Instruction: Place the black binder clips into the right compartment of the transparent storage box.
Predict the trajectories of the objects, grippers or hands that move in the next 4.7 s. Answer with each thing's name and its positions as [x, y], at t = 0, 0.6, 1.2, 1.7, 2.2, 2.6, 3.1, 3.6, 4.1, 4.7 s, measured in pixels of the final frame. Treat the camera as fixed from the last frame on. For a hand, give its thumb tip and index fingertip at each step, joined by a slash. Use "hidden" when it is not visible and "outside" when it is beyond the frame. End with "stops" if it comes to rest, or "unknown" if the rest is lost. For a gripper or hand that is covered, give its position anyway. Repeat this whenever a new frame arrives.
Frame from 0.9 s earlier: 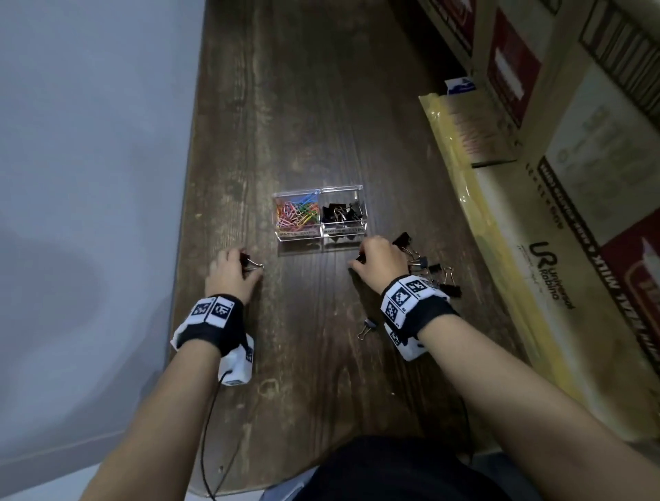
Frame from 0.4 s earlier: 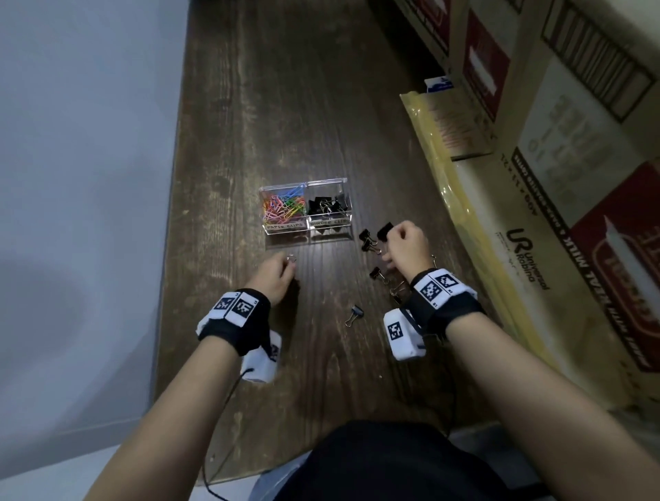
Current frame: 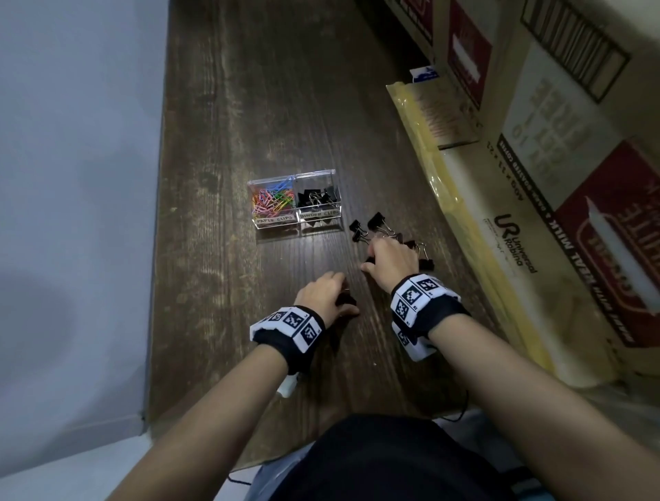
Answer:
black binder clip: [346, 300] [325, 182] hidden hidden hidden hidden hidden hidden hidden hidden
large black binder clip: [377, 223] [377, 223] [377, 223] [379, 217] [428, 211] [388, 241] [308, 174] hidden hidden hidden
black binder clip: [370, 261] [361, 228] hidden hidden hidden hidden hidden hidden hidden hidden
black binder clip: [357, 229] [357, 229] [357, 229] [365, 224] [341, 205] [319, 189] hidden hidden hidden hidden
left hand: [359, 309]/[343, 287] [327, 189]/[320, 175] [318, 228]/[328, 228] [362, 230]/[363, 209] [353, 230]/[361, 216] [320, 187]/[323, 182] [275, 206]/[279, 204] [352, 259]/[353, 249] [415, 274]/[399, 247] [413, 269]/[402, 250]
right hand: [358, 263]/[372, 251] [359, 225]/[367, 221] [354, 160]/[342, 159] [377, 224]/[379, 209] [425, 211]/[417, 214] [377, 245]/[389, 231] [296, 178]/[312, 168] [406, 203]/[396, 207] [425, 252]/[432, 249] [422, 269]/[437, 250]

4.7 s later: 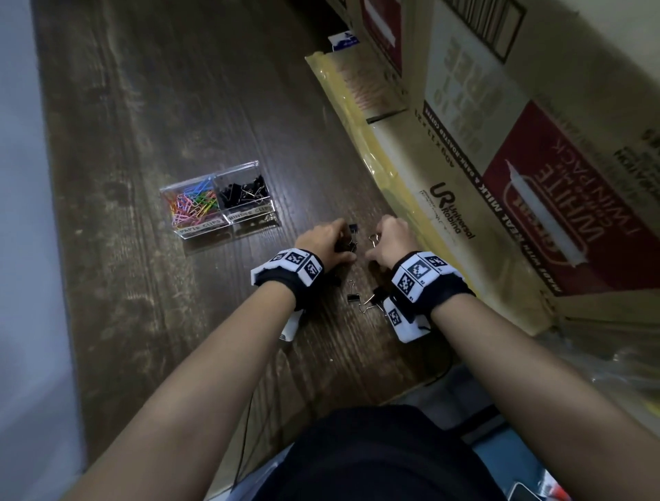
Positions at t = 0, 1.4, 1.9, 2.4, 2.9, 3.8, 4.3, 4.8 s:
black binder clip: [375, 240] [221, 184] hidden hidden hidden hidden hidden hidden
black binder clip: [377, 299] [377, 299] [377, 299] [371, 284] [370, 285] hidden hidden [219, 175]
small black binder clip: [352, 228] [352, 228] [352, 228] [352, 228] [352, 228] [352, 228] [332, 230] [188, 229]
left hand: [358, 256]/[344, 237] [232, 254]/[233, 251] [342, 290]/[345, 266] [331, 291]/[337, 270] [363, 297]/[350, 275] [350, 246]/[341, 252] [346, 237]/[327, 230] [220, 222]/[205, 232]
right hand: [367, 254]/[380, 232] [216, 191]/[222, 183] [365, 273]/[368, 267] [377, 273]/[368, 269] [365, 272]/[370, 264] [377, 287]/[391, 284] [377, 226]/[383, 233] [218, 178]/[221, 182]

